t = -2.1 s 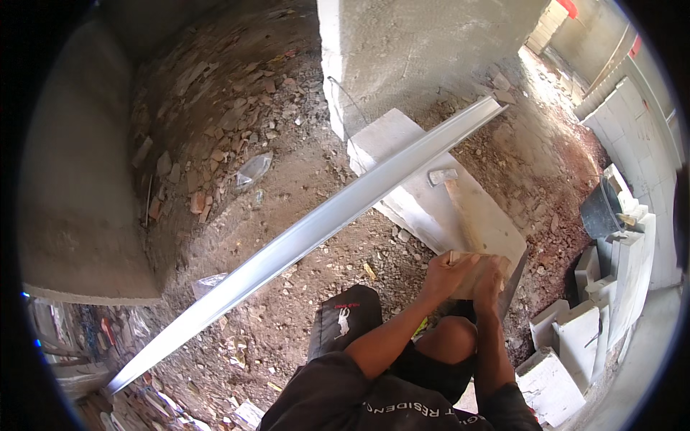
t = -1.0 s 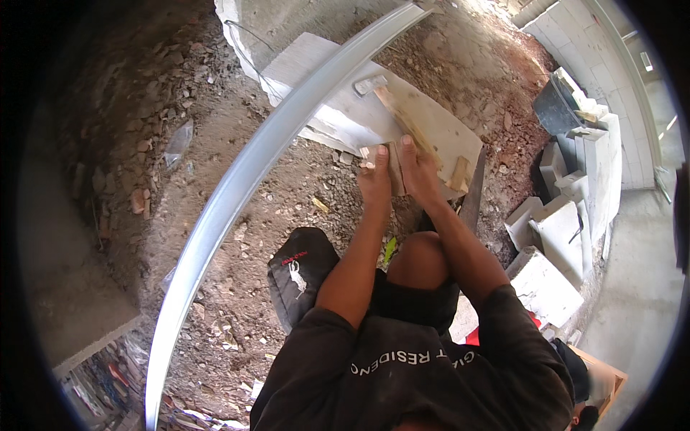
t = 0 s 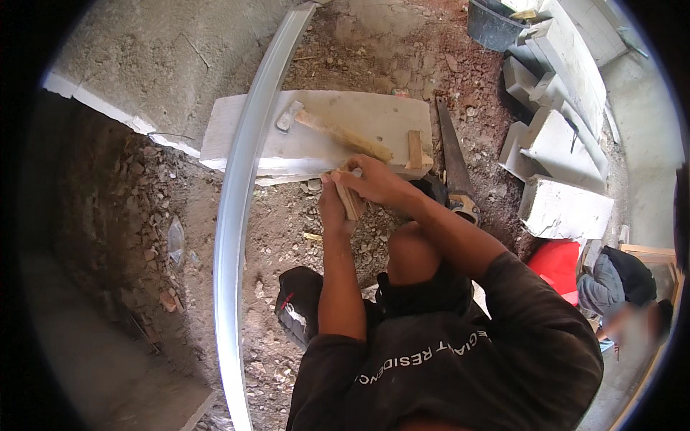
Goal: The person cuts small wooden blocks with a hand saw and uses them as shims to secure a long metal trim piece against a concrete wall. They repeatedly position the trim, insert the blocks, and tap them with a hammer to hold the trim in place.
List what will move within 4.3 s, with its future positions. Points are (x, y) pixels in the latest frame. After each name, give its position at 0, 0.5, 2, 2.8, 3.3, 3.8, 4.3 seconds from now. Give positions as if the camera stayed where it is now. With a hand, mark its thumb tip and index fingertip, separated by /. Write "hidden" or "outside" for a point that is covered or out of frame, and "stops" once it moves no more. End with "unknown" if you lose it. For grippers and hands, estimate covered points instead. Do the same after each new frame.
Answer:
hand saw: (455, 162) (455, 162) (455, 162) (450, 171) (481, 160) (454, 159) (446, 169)
narrow wooden strip: (347, 194) (352, 197) (411, 114) (401, 111) (407, 112) (409, 111) (414, 110)
wide flat wooden offcut: (341, 198) (346, 198) (367, 228) stops
left hand: (320, 178)/(343, 173) (326, 173)/(340, 173) (405, 131)/(401, 113) (394, 118)/(390, 108) (399, 119)/(397, 108) (400, 117)/(405, 109) (404, 115)/(404, 114)
right hand: (337, 177)/(350, 175) (334, 171)/(353, 175) (431, 98)/(426, 113) (454, 238)/(457, 226) (494, 212)/(500, 202) (477, 213)/(488, 188) (475, 230)/(485, 205)

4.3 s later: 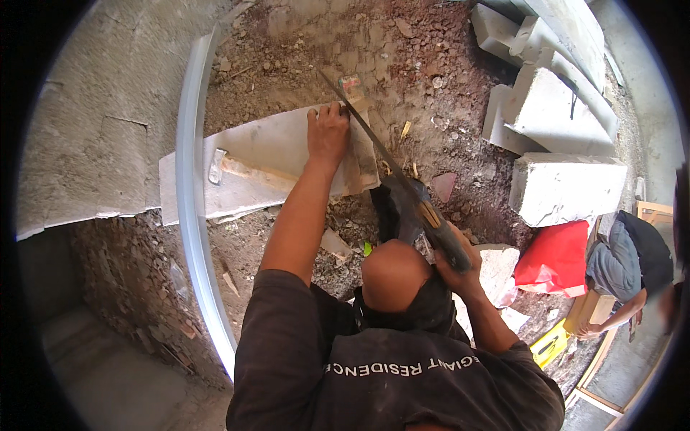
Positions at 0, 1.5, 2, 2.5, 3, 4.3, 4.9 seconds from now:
hand saw: (399, 178) (412, 189) (415, 183) (431, 183) (410, 147) (424, 144) (424, 144)
narrow wooden strip: (351, 109) (353, 108) (351, 105) (350, 106) (338, 94) (306, 194) (270, 205)
left hand: (340, 120)/(342, 117) (340, 120)/(346, 112) (340, 114)/(344, 106) (339, 115)/(342, 108) (329, 113)/(330, 110) (301, 204)/(296, 190) (272, 210)/(272, 203)
right hand: (437, 253)/(448, 222) (446, 262)/(452, 234) (452, 255)/(457, 226) (469, 261)/(474, 240) (455, 209)/(458, 180) (327, 193)/(326, 181) (282, 205)/(289, 194)

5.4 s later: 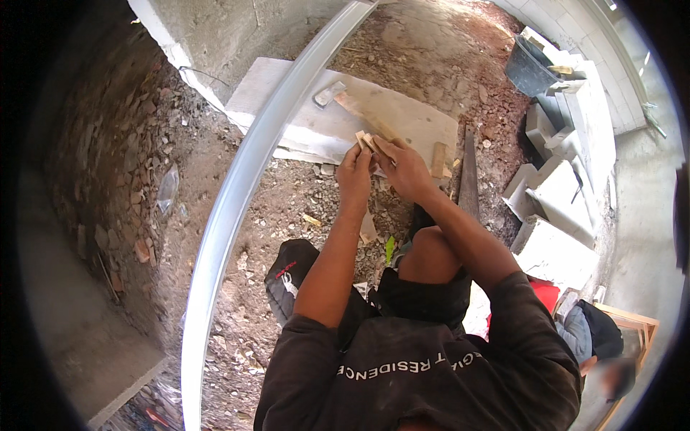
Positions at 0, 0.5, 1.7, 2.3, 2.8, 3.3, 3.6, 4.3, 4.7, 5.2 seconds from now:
hand saw: (469, 178) (469, 178) (469, 178) (460, 194) (480, 198) (467, 158) (459, 163) (459, 172) (457, 155) (458, 172)
narrow wooden strip: (365, 141) (372, 140) (334, 126) stops
narrow wooden strip: (439, 159) (439, 159) (439, 159) (435, 158) (445, 126) stops
left hand: (366, 149)/(369, 143) (370, 151)/(373, 140) (333, 139)/(330, 118) (427, 175)/(422, 159) (430, 132)/(434, 122) (432, 132)/(436, 126) (437, 131)/(442, 124) stops
right hand: (381, 156)/(377, 138) (387, 152)/(385, 141) (468, 196)/(469, 194) (446, 246)/(455, 242) (474, 240)/(479, 241) (484, 214)/(489, 207) (477, 214)/(481, 209) (475, 226)/(478, 216) (473, 200)/(477, 197) (474, 225)/(477, 218)

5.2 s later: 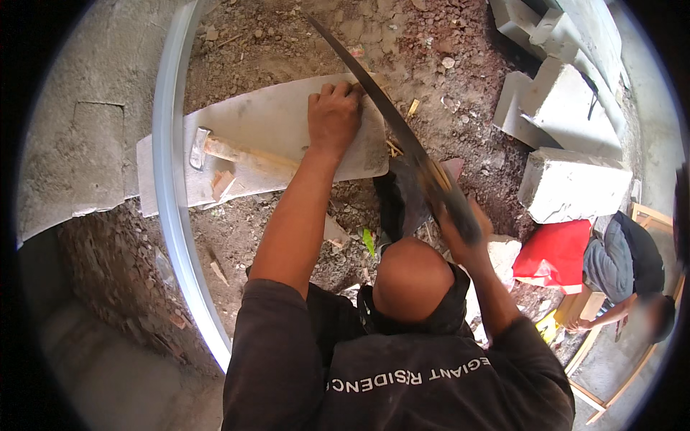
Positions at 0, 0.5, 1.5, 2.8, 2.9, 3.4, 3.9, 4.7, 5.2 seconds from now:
hand saw: (408, 138) (425, 172) (429, 169) (443, 132) (426, 131) stops
narrow wooden strip: (364, 85) (364, 84) (367, 84) (348, 128) (341, 156) (255, 197) (191, 221) (205, 211) (219, 207)
left hand: (352, 103)/(360, 89) (352, 103)/(359, 89) (355, 100)/(362, 89) (324, 153)/(331, 144) (317, 183)/(328, 174) (241, 231)/(237, 218) (180, 252)/(186, 233) (191, 243)/(191, 220) (211, 237)/(199, 224)
right hand: (443, 219)/(446, 206) (458, 258)/(458, 237) (462, 251)/(461, 232) (449, 192)/(459, 149) (398, 185)/(398, 131) (249, 233)/(249, 219) (182, 262)/(171, 242) (200, 239)/(193, 216) (196, 238)/(197, 222)

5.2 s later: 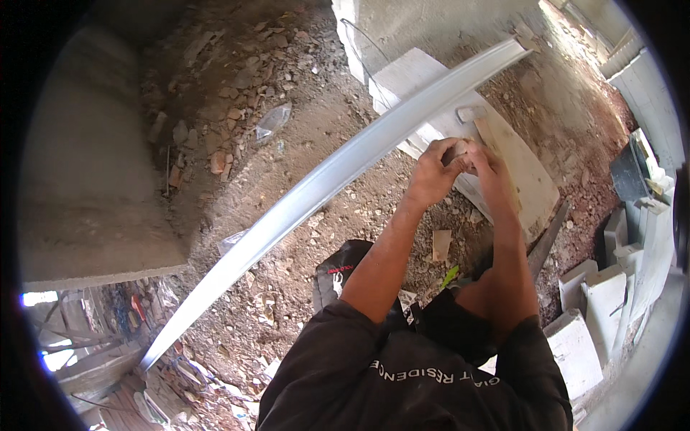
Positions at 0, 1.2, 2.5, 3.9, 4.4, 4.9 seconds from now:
narrow wooden strip: (458, 152) (435, 170) hidden hidden hidden hidden
left hand: (465, 160)/(456, 143) (445, 175)/(437, 168) outside unknown
right hand: (469, 149)/(461, 142) (527, 174)/(535, 158) (580, 391)/(565, 401) (376, 283)/(392, 284) (194, 257)/(219, 248) (93, 303)/(100, 290)

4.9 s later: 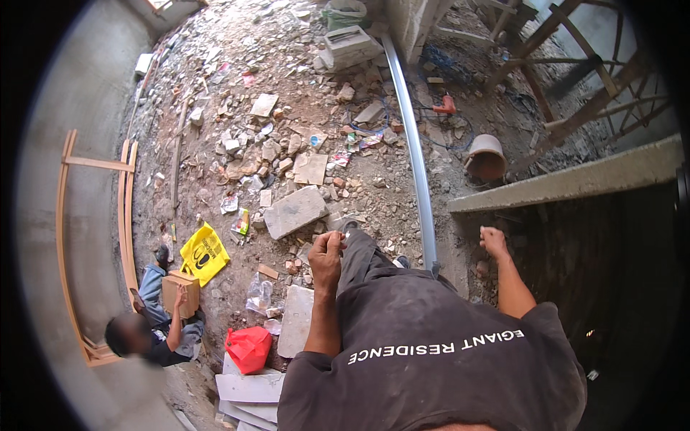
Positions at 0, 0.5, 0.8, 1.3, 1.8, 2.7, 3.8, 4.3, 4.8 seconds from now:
left hand: (334, 234)/(341, 234) (265, 155)/(272, 158) (254, 137)/(260, 139) (247, 109)/(253, 113) (237, 61)/(240, 67) (227, 37)/(227, 43) outside outside outside
right hand: (482, 228)/(482, 234) (438, 201)/(442, 209) (428, 156)/(437, 164) (346, 48)/(349, 52) (332, 35)/(335, 41) outside outside outside outside

